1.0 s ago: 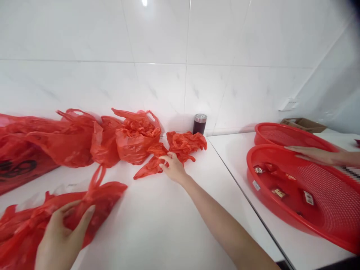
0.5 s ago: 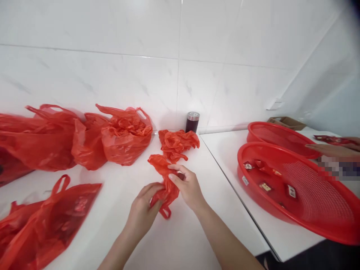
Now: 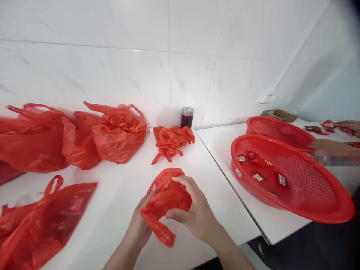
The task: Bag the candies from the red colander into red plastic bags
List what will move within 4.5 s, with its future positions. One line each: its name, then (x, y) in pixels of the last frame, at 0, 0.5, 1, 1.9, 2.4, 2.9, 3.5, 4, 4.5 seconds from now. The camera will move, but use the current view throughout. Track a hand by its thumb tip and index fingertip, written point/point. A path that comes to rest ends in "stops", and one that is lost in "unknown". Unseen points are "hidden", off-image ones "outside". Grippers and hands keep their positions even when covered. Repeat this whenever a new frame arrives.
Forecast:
empty red plastic bag: (166, 201) (175, 186) (196, 189) (189, 204) (179, 207) (183, 198) (198, 214) (200, 213) (199, 207)
large red colander: (288, 177) (288, 177) (288, 177) (288, 177) (288, 177) (288, 177) (288, 177) (274, 167) hidden
handful of wrapped candies: (258, 167) (258, 167) (258, 167) (258, 167) (258, 167) (258, 167) (258, 167) (247, 170) hidden
left hand: (160, 188)/(167, 191) (136, 184)/(135, 181) (163, 193)/(167, 187) (158, 183)/(152, 191) (159, 189)/(155, 202) (147, 176)/(141, 190) (157, 182)/(151, 190) (155, 185)/(150, 186) (158, 184)/(151, 192)
right hand: (168, 209)/(171, 184) (213, 174)/(211, 174) (224, 177)/(219, 175) (225, 199)/(213, 187) (194, 202)/(184, 200) (213, 229)/(197, 195) (262, 161)/(276, 160) (241, 174)/(237, 164) unknown

